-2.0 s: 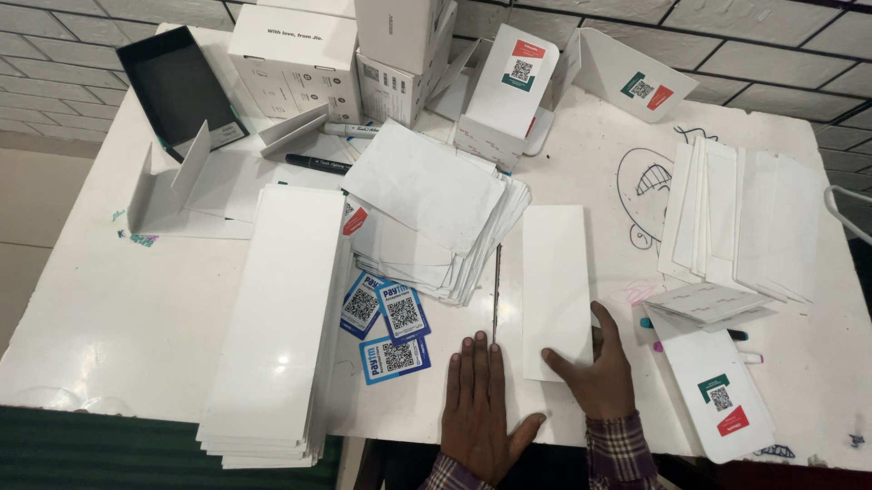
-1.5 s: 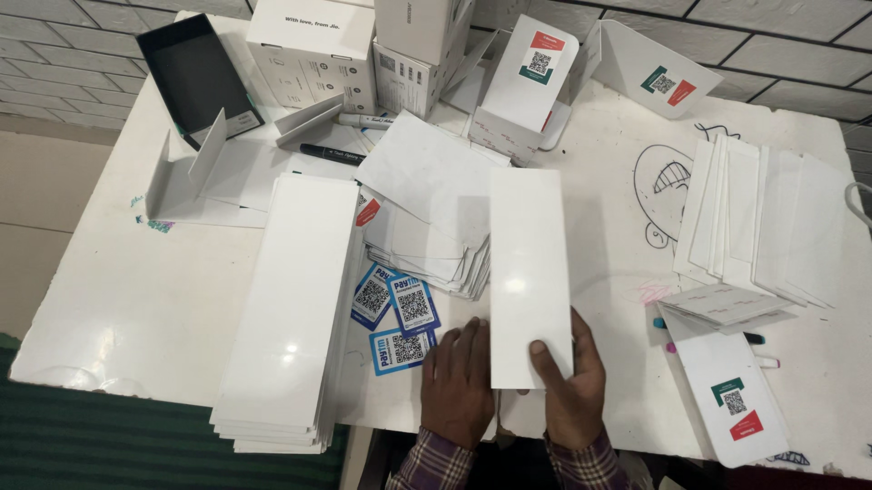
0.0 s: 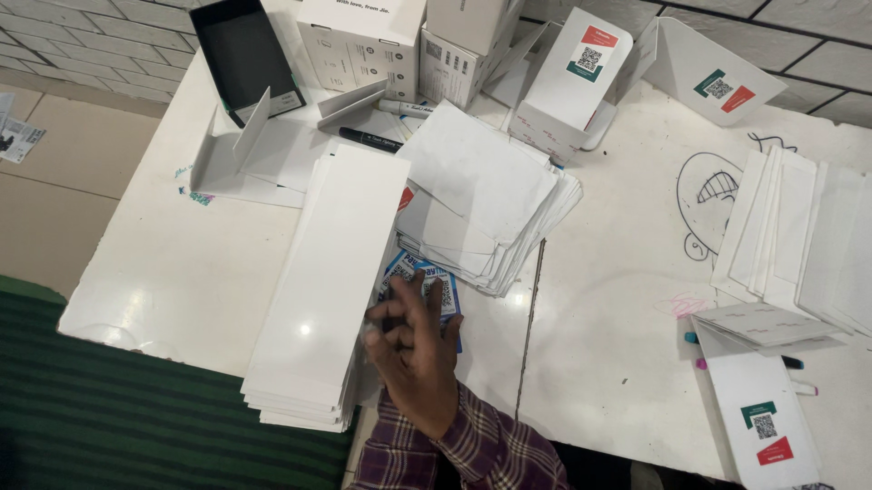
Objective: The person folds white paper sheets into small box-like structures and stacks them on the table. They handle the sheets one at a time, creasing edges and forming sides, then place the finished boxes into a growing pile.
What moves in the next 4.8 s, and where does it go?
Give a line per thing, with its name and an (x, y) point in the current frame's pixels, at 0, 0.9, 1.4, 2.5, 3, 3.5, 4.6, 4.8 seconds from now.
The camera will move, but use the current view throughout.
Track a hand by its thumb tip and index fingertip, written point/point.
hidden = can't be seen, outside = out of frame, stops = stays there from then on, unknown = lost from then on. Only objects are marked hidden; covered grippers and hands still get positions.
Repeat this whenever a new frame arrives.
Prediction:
long white card sheet: hidden hidden hidden (736, 206) (718, 203) (635, 201) (599, 232) (598, 232)
left hand: (447, 313)/(420, 271) (457, 310)/(434, 269) (472, 304)/(451, 266) (497, 293)/(482, 254) stops
right hand: (373, 336)/(398, 282) (393, 336)/(410, 282) (490, 270)/(494, 241) (646, 232)/(684, 225) (631, 232)/(659, 215) (576, 240)/(615, 212) (569, 285)/(602, 243) (571, 291)/(589, 243)

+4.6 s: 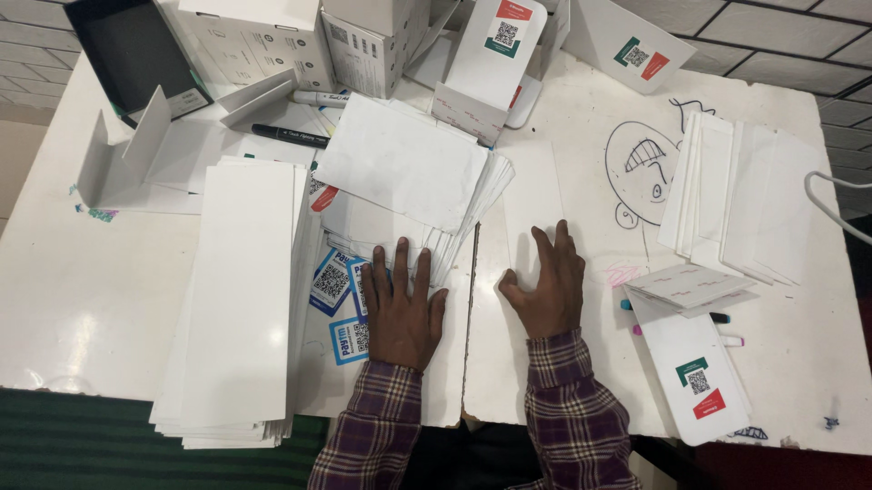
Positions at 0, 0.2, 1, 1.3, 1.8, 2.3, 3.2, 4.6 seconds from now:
long white card sheet: (535, 218) (537, 218) (480, 226) (478, 233) (473, 242) (470, 263) (486, 252) (380, 330)
right hand: (513, 273)/(539, 229) (517, 279)/(529, 229) (539, 278)/(538, 265) (507, 290)/(540, 254) (492, 279)/(539, 231) (547, 268)/(554, 263) (534, 257)/(545, 255) (454, 326)/(458, 312)

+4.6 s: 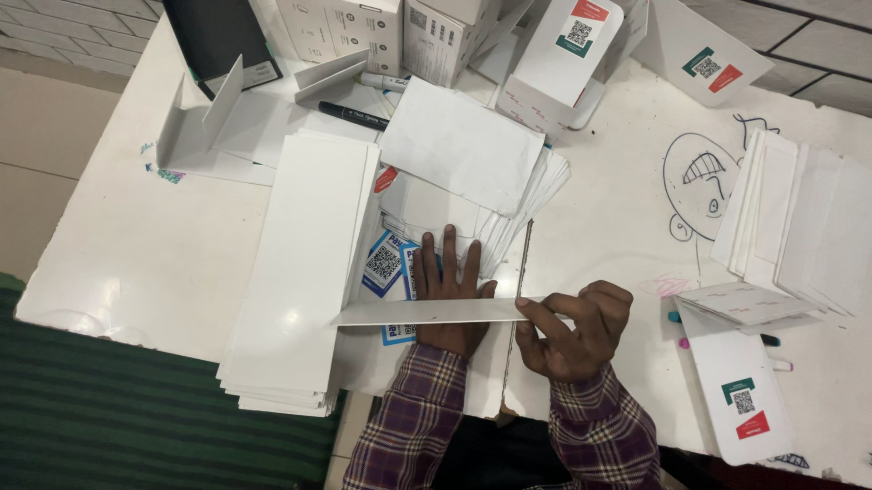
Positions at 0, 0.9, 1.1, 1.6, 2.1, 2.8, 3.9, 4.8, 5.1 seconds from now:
long white card sheet: (443, 312) (425, 221) (373, 247) (338, 261) (329, 261) (314, 263) stops
right hand: (517, 315)/(523, 301) (468, 287)/(460, 254) (422, 306)/(414, 266) (364, 343)/(382, 286) (349, 343)/(380, 282) (330, 358)/(359, 291) (351, 341)/(360, 299) (445, 277)/(448, 259) (492, 213)/(510, 178)

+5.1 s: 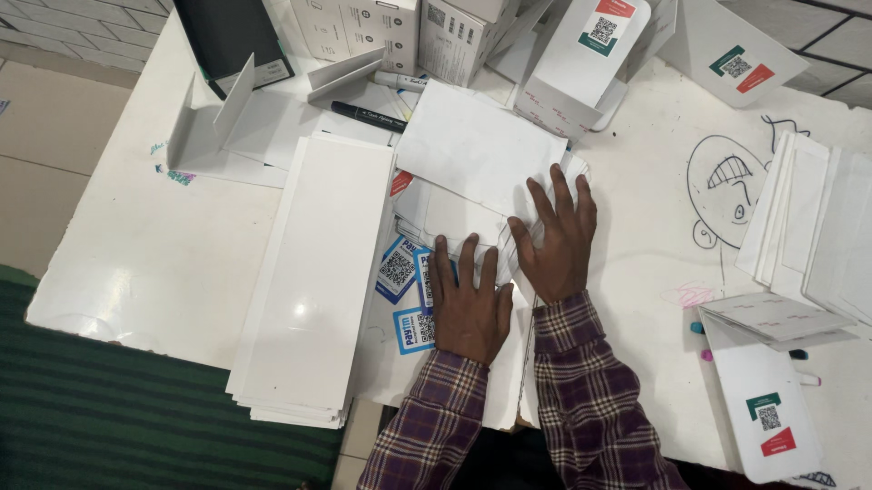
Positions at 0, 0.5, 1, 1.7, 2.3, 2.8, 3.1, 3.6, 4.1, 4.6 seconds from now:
folded white QR code stand: (582, 59) (582, 59) (582, 59) (582, 59) (582, 59) (582, 59) (582, 59) (582, 59) (582, 59) (623, 63)
left hand: (507, 287)/(489, 250) (510, 277)/(469, 231) (497, 274)/(461, 232) unknown
right hand: (511, 218)/(531, 183) (506, 220)/(525, 184) (506, 220)/(524, 184) (506, 220)/(524, 186) (506, 220)/(524, 186) (506, 220)/(524, 187) (506, 222)/(519, 191) (598, 196)/(583, 173) (578, 167)/(608, 143) (607, 131)/(612, 124)

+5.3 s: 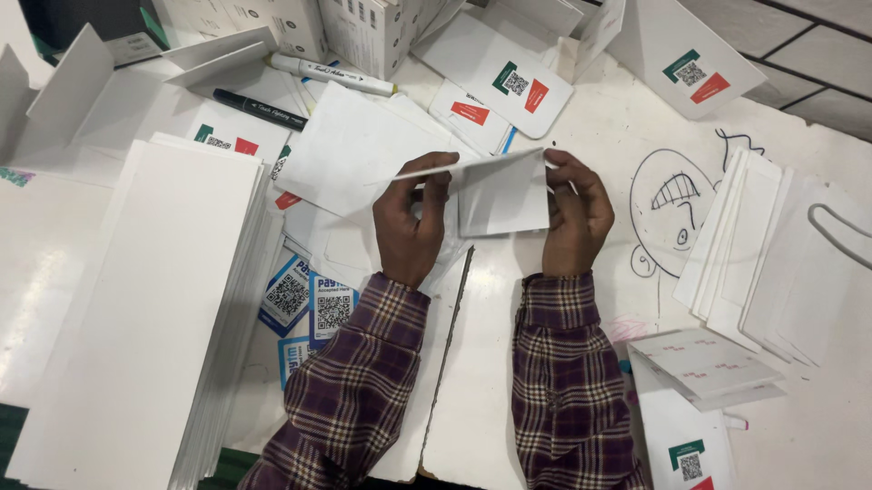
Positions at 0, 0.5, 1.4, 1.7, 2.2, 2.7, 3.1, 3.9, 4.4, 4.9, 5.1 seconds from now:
folded white QR code stand: (477, 177) (429, 134) (462, 182) (439, 148) (438, 147) (440, 143) (447, 146) (441, 141) (439, 139) (444, 157) (469, 183)
left hand: (440, 176)/(448, 162) (403, 166)/(423, 183) (446, 182)/(379, 123) (424, 168)/(341, 123) (425, 169)/(336, 136) (427, 168)/(349, 130) (438, 181)/(413, 139) (430, 182)/(418, 142) (420, 177)/(420, 146) (362, 178)/(414, 156) (403, 188)/(434, 160)
right hand: (562, 188)/(555, 175) (533, 178)/(528, 150) (544, 178)/(518, 195) (532, 171)/(518, 148) (550, 166)/(539, 135) (574, 188)/(529, 149) (567, 190)/(540, 145) (567, 183)/(527, 153) (539, 177)/(519, 154) (504, 176)/(506, 166) (519, 179)/(521, 171)

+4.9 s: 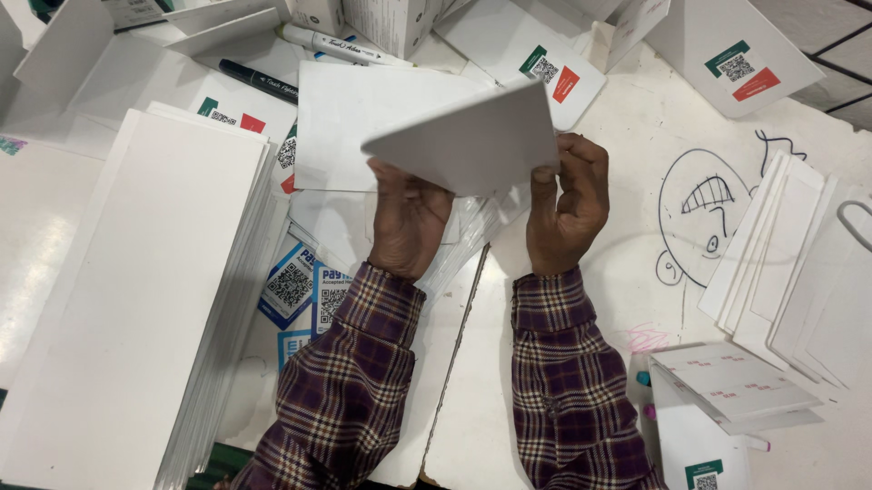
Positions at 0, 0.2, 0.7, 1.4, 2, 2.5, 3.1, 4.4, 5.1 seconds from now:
folded white QR code stand: (473, 140) (499, 171) (502, 238) (485, 253) (474, 230) (477, 194) (476, 167) (464, 155) (430, 139)
left hand: (379, 159)/(437, 137) (428, 173)/(460, 143) (455, 164)/(439, 108) (459, 158)/(421, 95) (449, 171)/(459, 121) (460, 173)/(444, 110) (421, 140)/(438, 103) (411, 141)/(411, 102) (419, 151)/(384, 115)
right hand: (534, 164)/(536, 154) (552, 169)/(554, 161) (592, 186)/(541, 197) (541, 159)/(540, 149) (538, 156)/(543, 142) (519, 156)/(531, 127) (510, 165)/(528, 137) (538, 165)/(543, 125) (553, 155)/(563, 137)

